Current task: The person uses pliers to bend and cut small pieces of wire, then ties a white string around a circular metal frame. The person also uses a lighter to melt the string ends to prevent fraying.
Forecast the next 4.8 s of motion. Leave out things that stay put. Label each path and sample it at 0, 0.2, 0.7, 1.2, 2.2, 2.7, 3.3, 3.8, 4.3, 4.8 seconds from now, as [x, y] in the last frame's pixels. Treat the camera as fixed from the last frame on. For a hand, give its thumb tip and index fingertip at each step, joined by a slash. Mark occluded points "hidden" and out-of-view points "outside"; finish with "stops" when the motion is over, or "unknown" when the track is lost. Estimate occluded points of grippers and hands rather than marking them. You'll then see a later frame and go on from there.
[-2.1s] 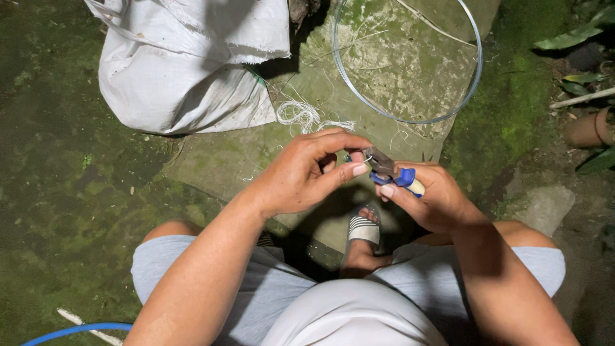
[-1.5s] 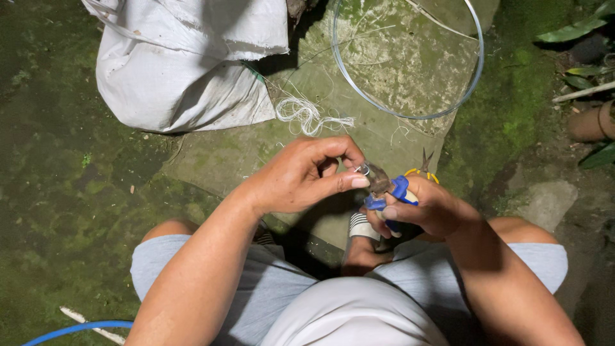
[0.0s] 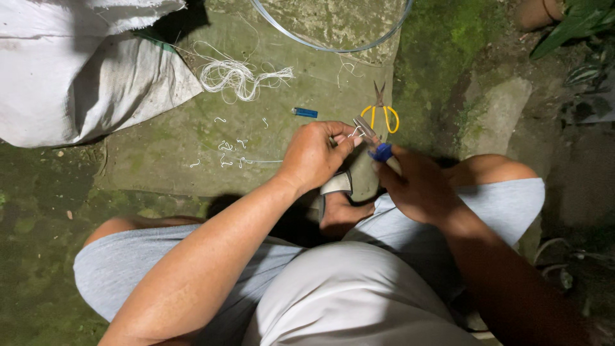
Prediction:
blue-handled pliers: [377, 146] [375, 145] [372, 145] [389, 100] [341, 92] [330, 92] [317, 84] [298, 82] [297, 81] [293, 143]
small bent wire hook: [357, 131] [354, 131] [352, 129] [342, 131] [313, 125] [306, 123] [293, 122] [273, 130] [266, 117] [226, 110]
long thin curved wire: hidden hidden hidden hidden hidden outside [156, 144] [165, 139] stops
left hand: [357, 141]/[354, 136] [349, 137]/[350, 134] [346, 133]/[346, 134] [341, 130]/[340, 133] outside outside outside [255, 133]/[257, 150] [261, 134]/[266, 148] [213, 127]/[230, 145]
right hand: [377, 165]/[381, 164] [375, 163]/[383, 155] [366, 161]/[367, 153] [366, 130]/[373, 110] [325, 124]/[324, 106] [317, 120]/[316, 103] [305, 117]/[303, 100] [285, 126]/[283, 104] [287, 108]/[272, 92] [291, 159]/[278, 162]

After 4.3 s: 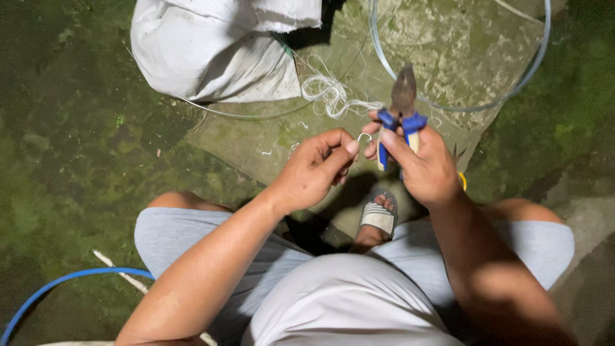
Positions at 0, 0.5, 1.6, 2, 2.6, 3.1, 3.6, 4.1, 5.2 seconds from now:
blue-handled pliers: [402, 117] [368, 166] [361, 156] [361, 154] [358, 148] [378, 132] [394, 166] [378, 188] [363, 164]
small bent wire hook: [364, 136] [342, 120] [343, 124] [346, 125] [341, 122] [334, 110] hidden hidden hidden
left hand: [354, 149]/[352, 162] [326, 130]/[330, 148] [330, 135]/[334, 155] [331, 136]/[334, 156] [333, 134]/[337, 151] [327, 118]/[328, 119] [318, 157]/[318, 157] [314, 159]/[315, 155] [340, 104]/[336, 85]
right hand: [384, 136]/[375, 118] [368, 178]/[353, 177] [364, 172]/[361, 183] [362, 169]/[359, 175] [359, 161]/[355, 161] [376, 141]/[382, 149] [394, 176]/[413, 160] [378, 194]/[389, 185] [363, 176]/[370, 162]

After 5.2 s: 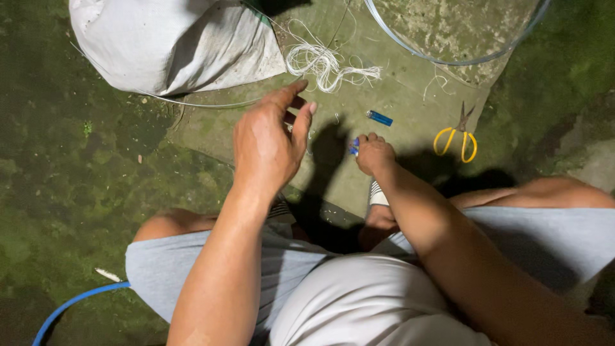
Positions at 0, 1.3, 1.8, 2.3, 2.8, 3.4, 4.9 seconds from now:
bundle of white string: [322, 65] [322, 65] [321, 65] [326, 57] [379, 17] [420, 27] [413, 20]
left hand: [312, 107]/[303, 83] [314, 93]/[305, 73] [318, 96]/[308, 77] [314, 90]/[304, 66] [338, 78]/[325, 37] [399, 78]/[395, 58] [382, 52]/[369, 53]
right hand: [359, 155]/[364, 138] [342, 93]/[343, 83] [334, 96]/[333, 87] [358, 57]/[356, 56] [426, 6]/[427, 6] [498, 27]/[495, 26] [516, 24]/[502, 28]

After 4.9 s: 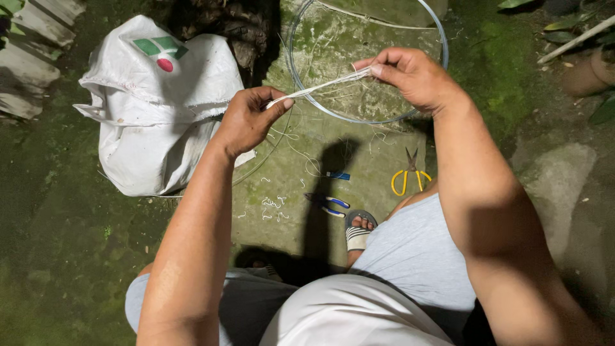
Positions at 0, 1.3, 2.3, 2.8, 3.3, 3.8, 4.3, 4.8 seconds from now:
bundle of white string: [322, 86] [367, 66] [407, 61] [425, 58] [395, 62] [430, 51] [320, 97] [259, 134]
left hand: [291, 104]/[288, 108] [273, 101]/[276, 113] [259, 110]/[252, 113] [384, 113]/[375, 91] [354, 121]/[363, 124] [317, 61]/[288, 15] [344, 107]/[346, 101] [271, 137]/[281, 142]
right hand: [373, 71]/[369, 75] outside/[544, 20] unknown

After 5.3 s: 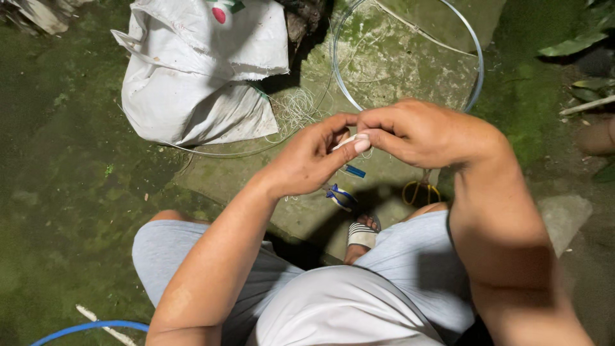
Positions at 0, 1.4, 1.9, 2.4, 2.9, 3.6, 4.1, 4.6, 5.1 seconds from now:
bundle of white string: [352, 139] [348, 110] [347, 109] [342, 104] [316, 94] [311, 93] [300, 93] [148, 54] [324, 100]
left hand: [364, 146]/[371, 127] [339, 124]/[347, 126] [337, 121]/[346, 123] [332, 118]/[345, 120] [311, 105]/[325, 107] [307, 101]/[320, 104] [294, 96]/[307, 95] [169, 66]/[184, 56] [319, 110]/[331, 114]
right hand: [367, 140]/[364, 142] [348, 113]/[342, 114] [376, 91]/[358, 92] [382, 85]/[367, 83] [356, 105]/[348, 111] [355, 119]/[349, 126] [353, 147]/[352, 151] [375, 158]/[381, 159] [333, 116]/[330, 114]

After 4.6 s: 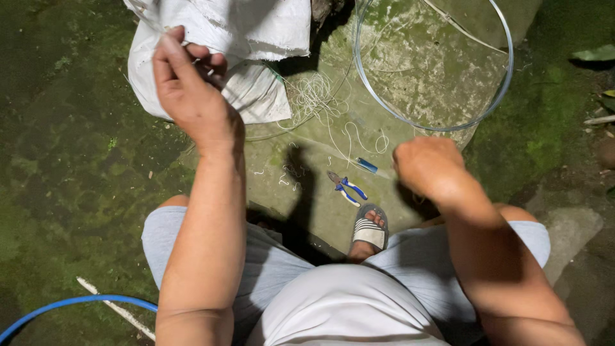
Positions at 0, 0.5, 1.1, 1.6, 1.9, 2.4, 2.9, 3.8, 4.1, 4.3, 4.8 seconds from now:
bundle of white string: [159, 29] [348, 100] [368, 109] [359, 106] [352, 105] [351, 102] [362, 111] [350, 112] [352, 113] [354, 113] [360, 116]
left hand: [182, 46]/[199, 36] [342, 110]/[353, 114] [358, 120]/[367, 123] [351, 117]/[361, 120] [349, 113]/[356, 120] [347, 114]/[355, 117] [357, 124]/[365, 130] [353, 123]/[359, 124] [354, 122]/[361, 123] [357, 124]/[364, 124] [359, 126]/[366, 129]
right hand: [391, 164]/[397, 166] [357, 119]/[352, 116] [373, 112]/[366, 110] [370, 115]/[365, 109] [368, 115]/[363, 112] [379, 112]/[370, 103] [368, 116]/[364, 115] [379, 106]/[370, 107] [385, 103]/[372, 103] [390, 104]/[374, 96] [368, 117]/[362, 116]

